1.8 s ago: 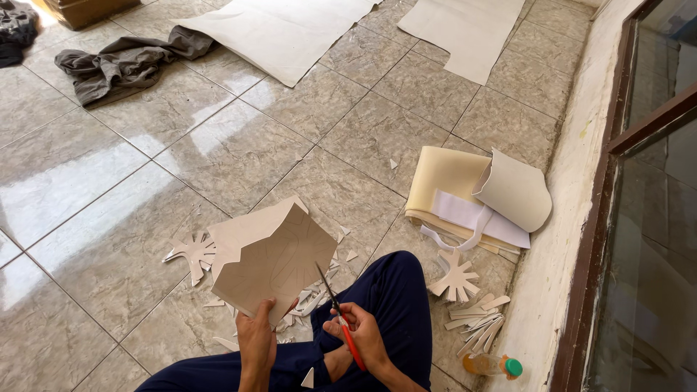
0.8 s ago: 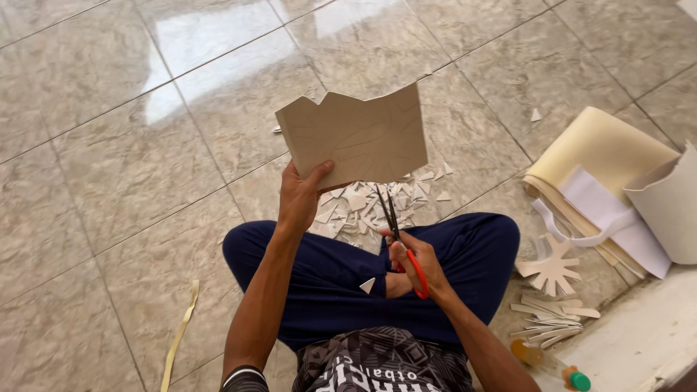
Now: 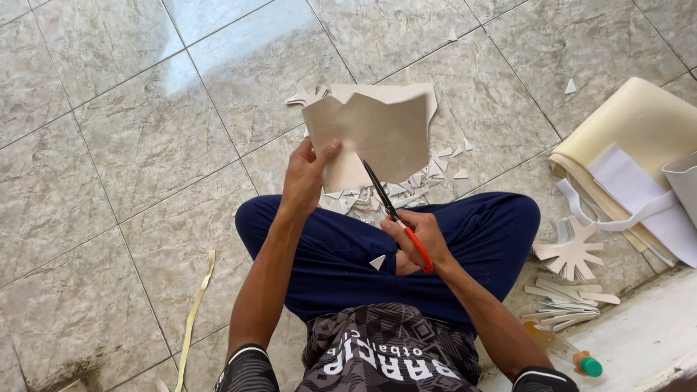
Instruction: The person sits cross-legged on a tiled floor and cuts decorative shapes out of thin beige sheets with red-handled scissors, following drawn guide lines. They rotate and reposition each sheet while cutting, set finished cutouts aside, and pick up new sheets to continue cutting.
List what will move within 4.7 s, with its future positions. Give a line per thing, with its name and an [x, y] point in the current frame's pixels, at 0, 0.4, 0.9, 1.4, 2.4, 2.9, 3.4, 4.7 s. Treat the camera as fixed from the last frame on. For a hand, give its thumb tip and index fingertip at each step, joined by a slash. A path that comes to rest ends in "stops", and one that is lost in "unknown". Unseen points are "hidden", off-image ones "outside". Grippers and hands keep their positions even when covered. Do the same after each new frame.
red-handled scissors: [396, 220] [398, 226] [408, 234] [405, 221] [418, 214] [396, 209] [424, 184] [401, 217]
beige sheet with drawn guide lines: [368, 139] [398, 128] [388, 154] [386, 173] [307, 137] [329, 153] [357, 164] [365, 123]
left hand: [336, 145]/[339, 135] [357, 180]/[353, 165] [355, 176]/[335, 135] [363, 180]/[363, 145] [340, 144]/[335, 136] [361, 164]/[362, 157] [384, 188]/[382, 177] [351, 161]/[346, 139]
right hand: [384, 224]/[384, 231] [383, 212]/[378, 222] [391, 226]/[395, 239] [400, 229]/[386, 231] [407, 218]/[405, 226] [388, 205]/[375, 201] [401, 196]/[402, 187] [386, 218]/[385, 219]

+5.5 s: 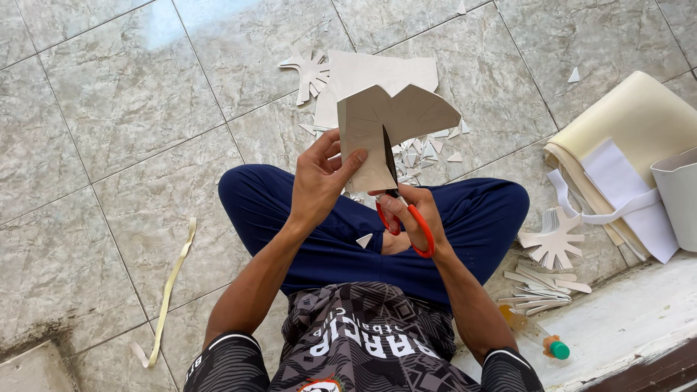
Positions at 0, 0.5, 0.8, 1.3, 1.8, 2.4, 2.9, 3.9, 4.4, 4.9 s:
red-handled scissors: [395, 196] [398, 195] [399, 199] [402, 214] [403, 219] [405, 225] [402, 161] [389, 183] [400, 182] [381, 191]
beige sheet with drawn guide lines: [381, 125] [373, 124] [371, 125] [367, 132] [363, 147] [374, 165] [384, 183] [322, 115] [317, 91] [339, 88]
left hand: [363, 155]/[360, 130] [365, 160]/[358, 142] [362, 148]/[354, 126] [363, 157]/[349, 139] [355, 146]/[345, 109] [370, 162]/[359, 121] [382, 163]/[375, 117] [361, 136]/[356, 130] [342, 126]/[320, 110] [359, 145]/[345, 99]
right hand: [385, 196]/[383, 209] [387, 195]/[374, 201] [390, 196]/[382, 208] [387, 197]/[376, 206] [386, 203]/[381, 214] [391, 198]/[392, 215] [401, 197]/[395, 189] [378, 180]/[369, 175] [389, 183]/[383, 195] [366, 193]/[362, 185]

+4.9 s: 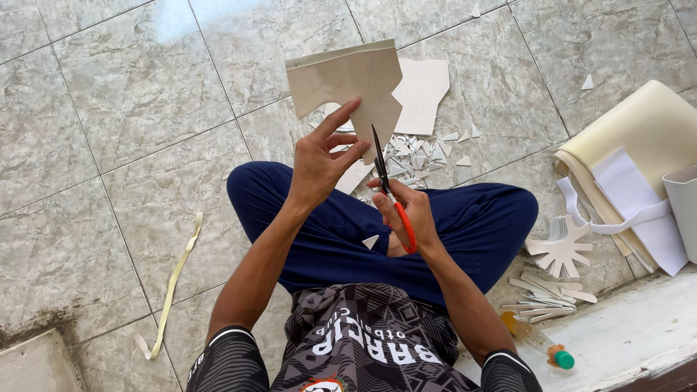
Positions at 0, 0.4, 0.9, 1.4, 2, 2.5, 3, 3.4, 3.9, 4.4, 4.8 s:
red-handled scissors: [389, 193] [393, 196] [400, 193] [406, 198] [412, 183] [416, 176] [445, 154] [410, 182] [395, 187] [400, 190] [403, 187]
beige sheet with drawn guide lines: [351, 89] [357, 94] [375, 114] [383, 126] [379, 148] [395, 155] [381, 127] [363, 76] [372, 84] [379, 86] [388, 121]
left hand: [368, 147]/[356, 100] [373, 153]/[363, 105] [385, 166]/[378, 125] [377, 122]/[365, 52] [357, 152]/[343, 146] [376, 168]/[363, 165] [358, 130]/[345, 121] [364, 121]/[353, 93] [369, 134]/[358, 102] [374, 137]/[351, 97] [380, 150]/[374, 131]
right hand: [373, 195]/[370, 186] [377, 195]/[378, 200] [387, 191]/[383, 196] [394, 201]/[382, 198] [407, 183]/[390, 185] [413, 180]/[394, 186] [414, 162]/[425, 147] [396, 183]/[400, 170] [383, 189]/[376, 180] [384, 190]/[385, 196] [391, 191]/[383, 190]

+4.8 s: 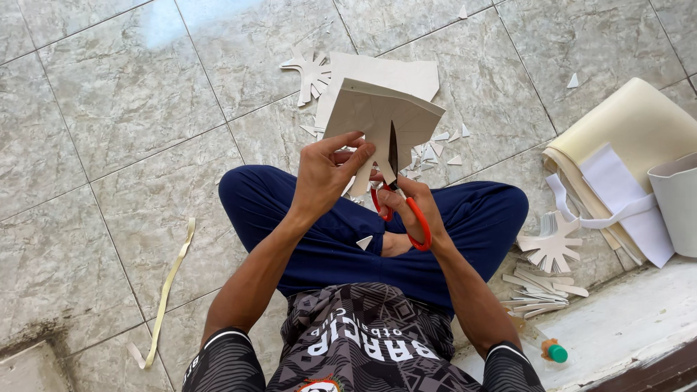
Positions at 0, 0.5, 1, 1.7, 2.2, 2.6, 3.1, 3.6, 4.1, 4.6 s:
red-handled scissors: [394, 187] [395, 188] [396, 190] [408, 175] [439, 153] [420, 164] [385, 186] [391, 190] [392, 188] [396, 180]
beige sheet with drawn guide lines: [378, 122] [366, 129] [364, 135] [384, 153] [377, 152] [371, 89] [362, 88] [367, 91] [374, 121] [360, 139]
left hand: [370, 151]/[364, 133] [365, 155]/[364, 145] [343, 126]/[341, 95] [365, 168]/[358, 164] [357, 141]/[341, 99] [367, 130]/[361, 113] [355, 134]/[347, 106] [357, 137]/[347, 103] [363, 147]/[361, 133] [366, 160]/[363, 150]
right hand: [383, 191]/[375, 190] [391, 193]/[376, 196] [398, 197]/[373, 198] [400, 177]/[387, 188] [415, 159]/[419, 148] [396, 169]/[403, 155] [377, 187]/[368, 181] [375, 193]/[376, 195] [384, 194]/[371, 187] [389, 191]/[375, 195]

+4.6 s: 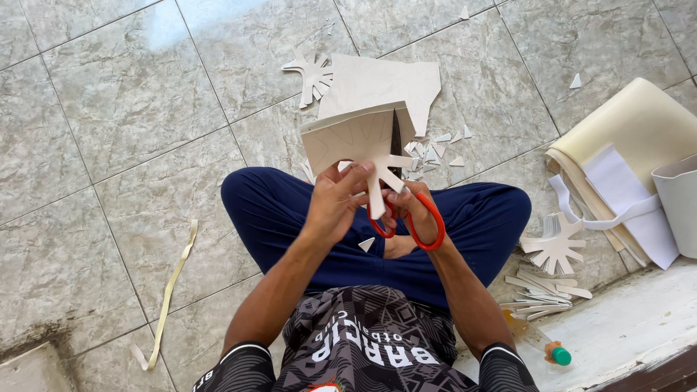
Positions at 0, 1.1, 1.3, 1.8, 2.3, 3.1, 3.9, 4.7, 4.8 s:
red-handled scissors: [397, 183] [409, 186] [420, 183] [397, 189] [414, 181] [390, 193] [395, 186] stops
beige sheet with drawn guide lines: [362, 142] [388, 155] [358, 148] [340, 136] [349, 129] [368, 89] [384, 101] [397, 131] [392, 130]
left hand: [368, 163]/[364, 153] [363, 166]/[353, 158] [334, 150]/[331, 135] [361, 149]/[363, 152] [373, 157]/[363, 156] [363, 128]/[352, 100] [383, 144]/[355, 97] [374, 141]/[379, 121] [377, 140]/[377, 122]
right hand: [391, 193]/[376, 197] [404, 177]/[390, 188] [409, 186]/[403, 182] [387, 188]/[380, 185] [402, 182]/[395, 189] [382, 193]/[374, 189] [379, 188]/[381, 191] [388, 197]/[373, 193] [390, 195]/[373, 193]

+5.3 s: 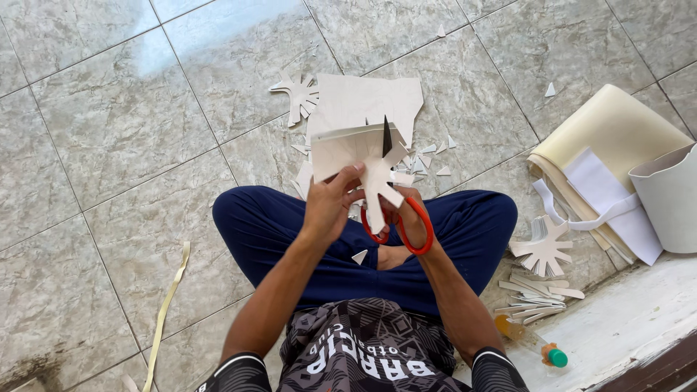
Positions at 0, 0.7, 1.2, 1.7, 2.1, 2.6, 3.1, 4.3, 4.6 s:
red-handled scissors: [391, 196] [416, 185] [490, 218] [469, 215] [430, 208] [356, 183] [362, 182] [350, 192] [351, 194]
beige sheet with drawn guide lines: [362, 161] [373, 161] [446, 192] [429, 189] [380, 158] [297, 124] [300, 138] [328, 120] [330, 120]
left hand: [357, 163]/[361, 162] [370, 161]/[373, 154] [454, 205]/[436, 194] [433, 204]/[417, 200] [392, 171]/[385, 169] [317, 138]/[313, 137] [319, 156]/[310, 152] [318, 150]/[304, 120] [321, 153]/[306, 121]
right hand: [388, 196]/[374, 208] [411, 187]/[400, 197] [466, 207]/[472, 202] [446, 206]/[451, 201] [414, 201]/[421, 193] [349, 185]/[338, 179] [352, 188]/[350, 197] [340, 196]/[334, 190] [339, 196]/[333, 189]

